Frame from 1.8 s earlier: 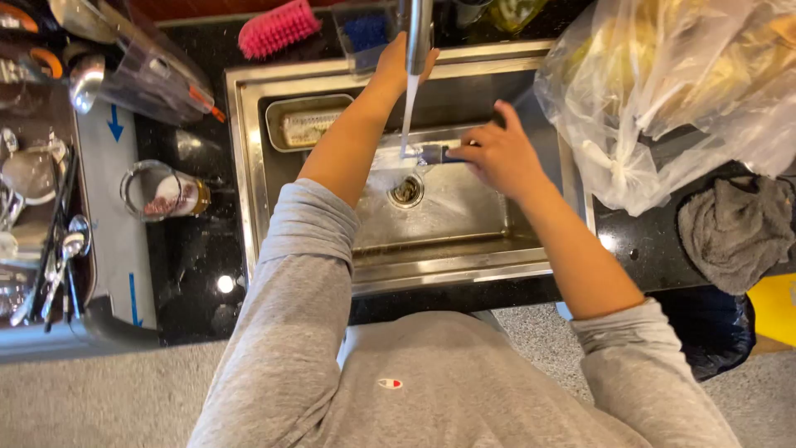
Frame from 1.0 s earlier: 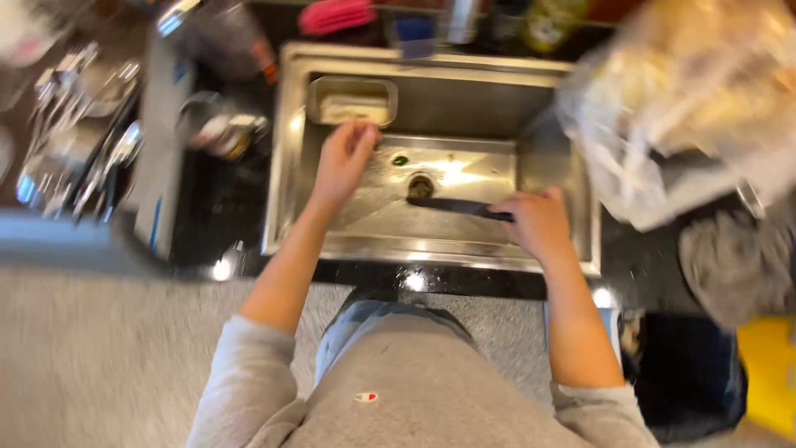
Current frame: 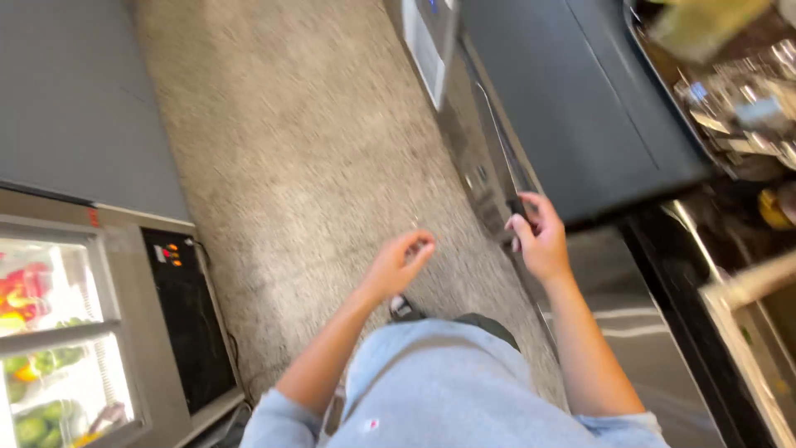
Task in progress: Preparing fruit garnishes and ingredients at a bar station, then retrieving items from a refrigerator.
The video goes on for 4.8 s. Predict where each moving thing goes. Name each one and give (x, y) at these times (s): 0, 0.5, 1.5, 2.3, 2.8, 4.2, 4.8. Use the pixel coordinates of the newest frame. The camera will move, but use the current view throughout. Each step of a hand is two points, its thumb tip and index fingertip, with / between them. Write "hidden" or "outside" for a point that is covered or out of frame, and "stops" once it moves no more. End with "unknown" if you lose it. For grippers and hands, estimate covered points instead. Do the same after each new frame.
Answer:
black-handled kitchen knife: (504, 162) (393, 70) outside outside outside outside outside
left hand: (431, 243)/(431, 235) (313, 134)/(315, 133) outside outside outside outside outside
right hand: (517, 216)/(520, 193) (403, 97)/(405, 86) outside outside outside outside outside

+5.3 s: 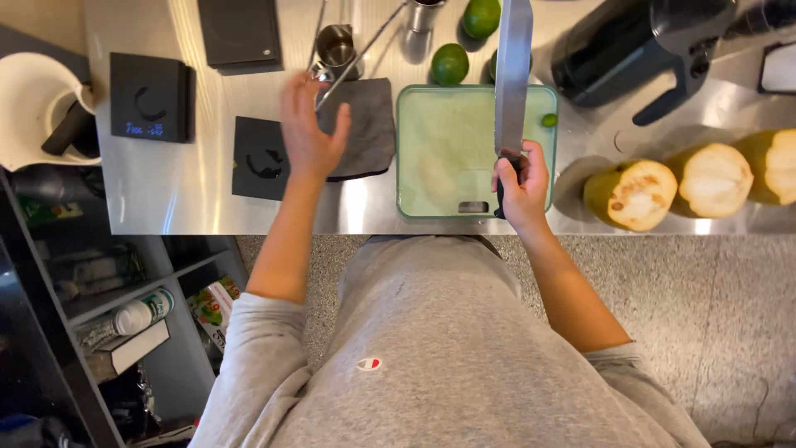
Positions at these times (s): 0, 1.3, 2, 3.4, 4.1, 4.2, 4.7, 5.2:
black-handled kitchen knife: (511, 100) (507, 145) (498, 135) (507, 161) (477, 142) (486, 146) (503, 181) (545, 139)
green-skinned orange: (449, 63) (486, 161) (486, 163) (490, 161) (490, 161) (491, 157) (485, 157) (466, 167)
left hand: (343, 106)/(322, 85) (495, 176)/(484, 150) (495, 178)/(485, 156) (496, 174)/(485, 155) (496, 176)/(484, 159) (496, 175)/(482, 156) (485, 167)/(471, 148) (482, 179)/(473, 142)
right hand: (501, 161)/(509, 149) (534, 196)/(540, 185) (531, 187)/(537, 178) (545, 213)/(549, 198) (508, 193)/(513, 183) (521, 199)/(524, 185) (536, 228)/(536, 212) (564, 193)/(572, 188)

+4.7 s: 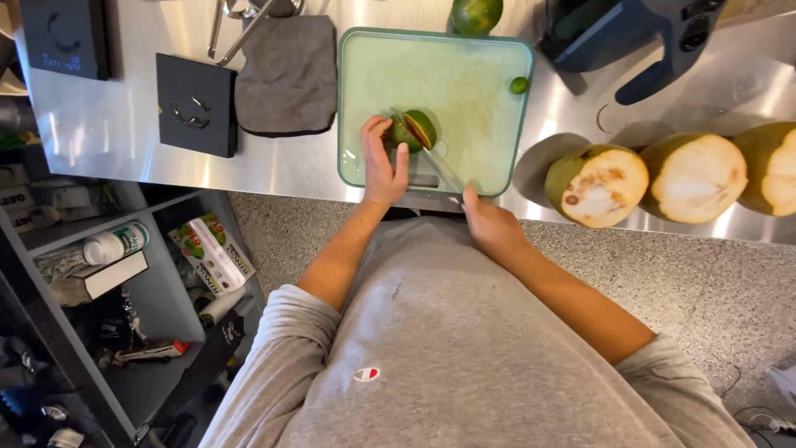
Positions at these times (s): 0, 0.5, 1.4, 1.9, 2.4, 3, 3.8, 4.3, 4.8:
black-handled kitchen knife: (435, 158) (467, 117) (531, 95) (559, 111) (478, 114) (475, 142) (465, 139) (450, 130) (498, 146)
green-skinned orange: (410, 131) (392, 140) (355, 76) stops
green-skinned orange: (475, 14) (475, 14) (475, 14) (489, 35) (458, 138) (457, 139) (458, 130) (455, 141) (436, 158)
orange half: hidden (425, 111) (393, 51) (401, 53) stops
left hand: (405, 144)/(389, 121) (407, 155)/(394, 113) (415, 85)/(412, 12) (494, 61)/(492, 5) (459, 166)/(450, 130) (454, 161)/(449, 133) (451, 159)/(444, 133) (449, 159)/(439, 131) (443, 173)/(442, 128)
right hand: (465, 214)/(469, 195) (484, 181)/(495, 175) (523, 160)/(524, 146) (537, 180)/(539, 165) (485, 188)/(493, 172) (491, 215)/(499, 200) (484, 211)/(492, 192) (464, 198)/(475, 190) (506, 218)/(516, 213)

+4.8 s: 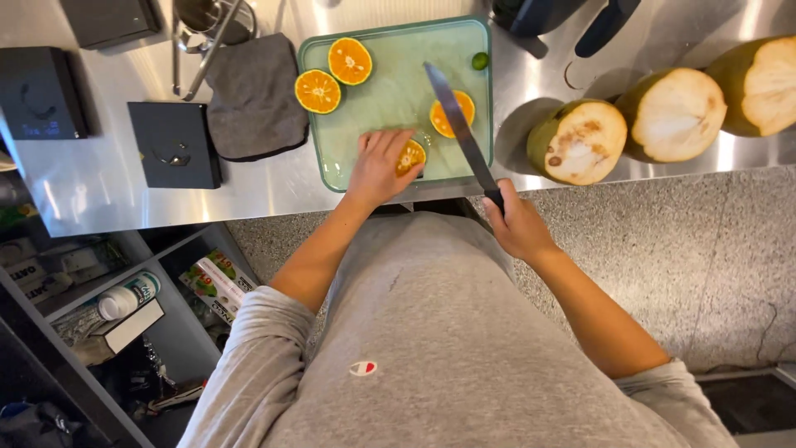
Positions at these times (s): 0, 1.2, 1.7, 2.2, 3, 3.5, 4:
black-handled kitchen knife: (464, 134) (517, 55) (484, 36) (487, 68) (476, 100) (458, 103) (457, 97)
green-skinned orange: (408, 157) (344, 142) stops
green-skinned orange: outside outside outside (438, 99) (462, 130) (465, 120) (464, 110)
orange half: (451, 113) (398, 105) (378, 110) stops
left hand: (418, 170)/(407, 127) (409, 122)/(420, 89) outside (450, 116)/(420, 74) (450, 152)/(449, 121) (455, 146)/(448, 121) (456, 145)/(449, 121)
right hand: (484, 202)/(493, 196) (512, 134)/(513, 130) (486, 128)/(489, 107) (486, 148)/(486, 138) (486, 177)/(495, 164) stops

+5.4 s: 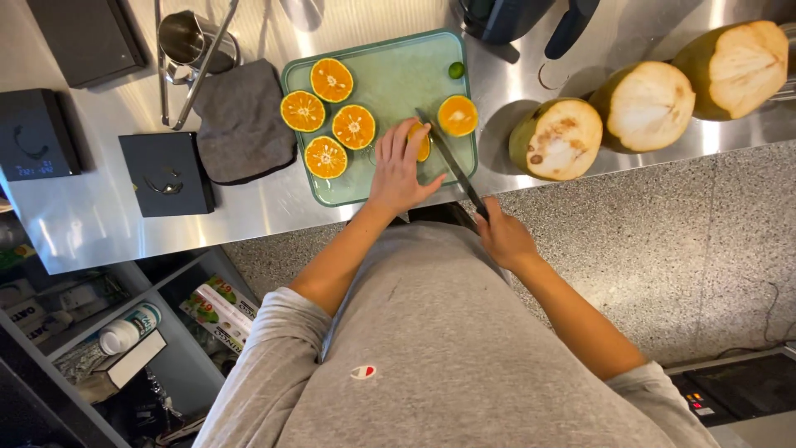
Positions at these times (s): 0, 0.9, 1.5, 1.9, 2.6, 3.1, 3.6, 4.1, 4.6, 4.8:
black-handled kitchen knife: (453, 164) (475, 98) (388, 92) (392, 97) (441, 106) stops
green-skinned orange: (417, 141) (377, 80) stops
orange half: (456, 116) (446, 125) (396, 125) stops
left hand: (440, 174)/(423, 123) (451, 151)/(453, 84) (388, 171)/(371, 112) (486, 168)/(488, 150) outside outside outside outside outside outside
right hand: (477, 216)/(486, 204) (488, 177)/(499, 158) (416, 175)/(418, 143) (445, 212)/(446, 198) outside outside outside outside outside outside

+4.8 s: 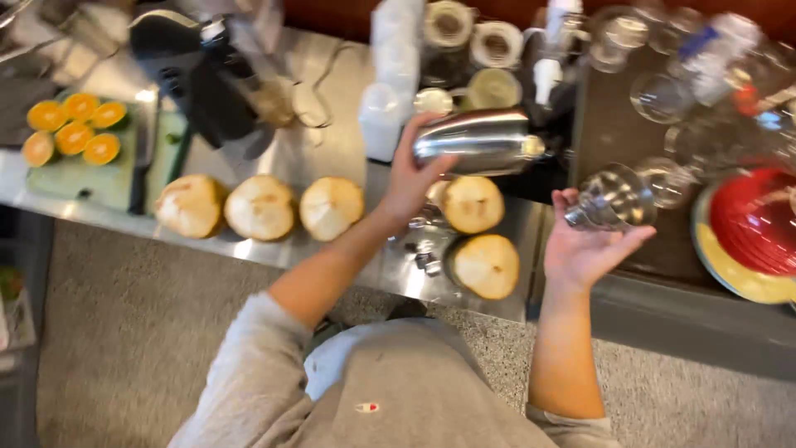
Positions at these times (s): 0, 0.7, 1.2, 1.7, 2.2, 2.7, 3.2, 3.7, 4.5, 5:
steel cocktail shaker cup: (470, 141) outside outside outside outside outside outside outside outside outside
steel shaker strainer lid: (612, 200) (177, 190) (112, 45) outside outside outside outside outside outside (148, 134)
left hand: (454, 159)/(439, 115) (38, 241)/(1, 217) outside outside outside outside outside outside outside (0, 76)/outside
right hand: (654, 228)/(617, 182) (98, 216)/(100, 197) outside/(17, 15) outside outside outside outside outside outside (41, 121)/(91, 92)

